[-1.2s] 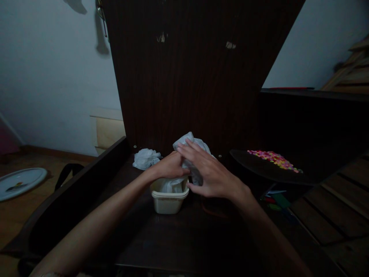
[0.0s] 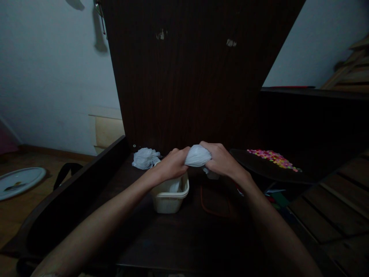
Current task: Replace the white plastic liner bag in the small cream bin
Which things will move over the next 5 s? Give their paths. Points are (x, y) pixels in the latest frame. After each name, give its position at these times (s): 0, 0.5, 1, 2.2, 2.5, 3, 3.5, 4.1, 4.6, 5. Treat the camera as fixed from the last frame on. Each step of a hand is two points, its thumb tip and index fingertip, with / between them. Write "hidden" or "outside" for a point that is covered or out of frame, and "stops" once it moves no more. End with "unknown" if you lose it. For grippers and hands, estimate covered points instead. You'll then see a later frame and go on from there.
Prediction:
white plastic liner bag: (193, 158) (190, 158) (181, 176) (193, 202) (187, 198) (190, 187) (192, 193) (196, 208) (190, 201) (190, 201)
left hand: (187, 166)/(194, 160) (186, 164)/(184, 169) (188, 164)/(194, 159) (178, 164)/(173, 157) (189, 173)/(178, 178) (194, 193)/(193, 175) (195, 226)/(199, 190) (195, 207)/(197, 203) (198, 222)/(199, 218) (195, 227)/(196, 204)
right hand: (205, 159)/(202, 158) (212, 161)/(203, 144) (194, 167)/(177, 138) (186, 158)/(182, 174) (183, 155)/(174, 162) (181, 162)/(174, 158) (181, 172)/(178, 164) (179, 180)/(175, 167) (179, 174)/(182, 169) (184, 165)/(185, 159)

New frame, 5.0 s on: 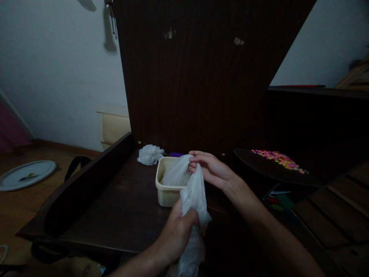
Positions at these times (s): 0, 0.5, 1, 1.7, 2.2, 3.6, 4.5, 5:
white plastic liner bag: (194, 194) (176, 184) (176, 160) (176, 164) (169, 152) (177, 163) (175, 156) (180, 157)
left hand: (198, 218)/(199, 198) (169, 193)/(168, 196) (158, 145)/(165, 144) (174, 161)/(167, 176) (175, 158)/(167, 149) (173, 158)/(172, 152) (176, 152)/(171, 148) (181, 151)/(170, 153)
right hand: (189, 160)/(190, 155) (190, 174)/(190, 158) (176, 165)/(183, 156) (176, 163)/(184, 153) (175, 169)/(182, 156) (192, 166)/(194, 155) (184, 165)/(186, 158) (180, 153)/(182, 162)

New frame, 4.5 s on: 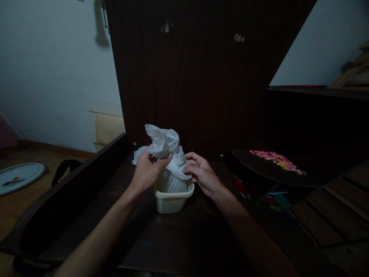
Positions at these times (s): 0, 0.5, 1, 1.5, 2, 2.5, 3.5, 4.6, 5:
white plastic liner bag: (173, 160) (178, 162) (180, 159) (181, 161) (184, 160) (183, 158) (179, 158) (175, 164) (175, 167)
left hand: (173, 156)/(168, 151) (180, 154)/(168, 156) (185, 172)/(181, 153) (190, 175)/(183, 148) (183, 174)/(184, 151) (187, 172)/(183, 149) (179, 169)/(174, 146) (175, 159)/(175, 159) (178, 162)/(170, 144)
right hand: (182, 170)/(184, 162) (178, 157)/(180, 166) (183, 151)/(183, 155) (183, 152)/(183, 152) (190, 150)/(189, 148) (185, 158)/(186, 151) (183, 171)/(189, 162) (184, 168)/(174, 160) (183, 170)/(171, 162)

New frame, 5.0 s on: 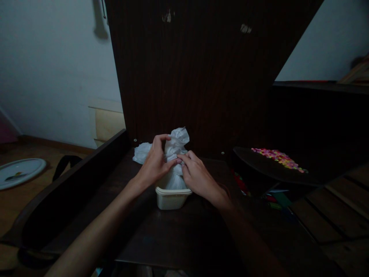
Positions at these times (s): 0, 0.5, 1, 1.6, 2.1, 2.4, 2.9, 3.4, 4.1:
white plastic liner bag: (176, 164) (177, 168) (177, 172) (178, 173) (176, 173) stops
left hand: (179, 158)/(171, 140) (176, 154)/(180, 154) (183, 165)/(184, 163) (180, 157)/(183, 160) (178, 158)/(182, 157) (177, 161)/(179, 160) (180, 149)/(181, 154) (186, 152)/(185, 148) (175, 150)/(176, 150)
right hand: (184, 166)/(172, 158) (185, 163)/(175, 160) (185, 163)/(181, 158) (183, 162)/(183, 153) (183, 155)/(184, 149) (182, 152)/(184, 145) (185, 154)/(185, 146) (186, 148)/(186, 144) (181, 159)/(181, 148)

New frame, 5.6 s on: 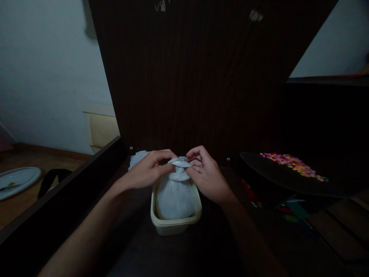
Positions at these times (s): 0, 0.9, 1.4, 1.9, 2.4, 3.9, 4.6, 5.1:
left hand: (177, 167)/(183, 170) (178, 168)/(180, 163) (179, 172)/(184, 161) (180, 173)/(179, 159) (182, 174)/(186, 159) (182, 166)/(182, 163) (187, 174)/(177, 177) (188, 179)/(191, 175)
right hand: (186, 168)/(187, 159) (186, 172)/(183, 163) (187, 176)/(191, 161) (189, 167)/(192, 160) (189, 170)/(188, 168) (184, 166)/(180, 161) (191, 157)/(191, 161) (195, 155)/(195, 156)

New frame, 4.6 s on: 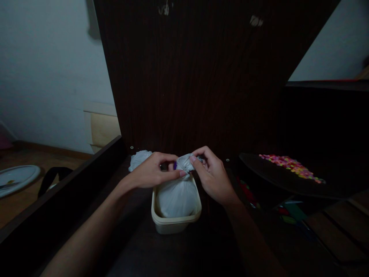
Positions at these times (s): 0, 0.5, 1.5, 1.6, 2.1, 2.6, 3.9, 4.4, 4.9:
white plastic liner bag: (178, 191) (179, 191) (184, 185) (184, 184) (184, 186) (186, 177) (185, 170) (182, 189) (184, 175)
left hand: (187, 173)/(177, 176) (188, 179)/(191, 175) (190, 180)/(191, 175) (189, 181)/(191, 176) (193, 178)/(194, 164) (193, 182)/(196, 174) (189, 178)/(182, 183) (192, 176)/(186, 176) (185, 183)/(180, 166)
right hand: (191, 157)/(191, 161) (195, 155)/(196, 156) (196, 160)/(193, 153) (196, 157)/(194, 148) (189, 169)/(189, 151) (200, 158)/(199, 148) (205, 144)/(214, 138) (185, 167)/(190, 173) (195, 146)/(199, 152)

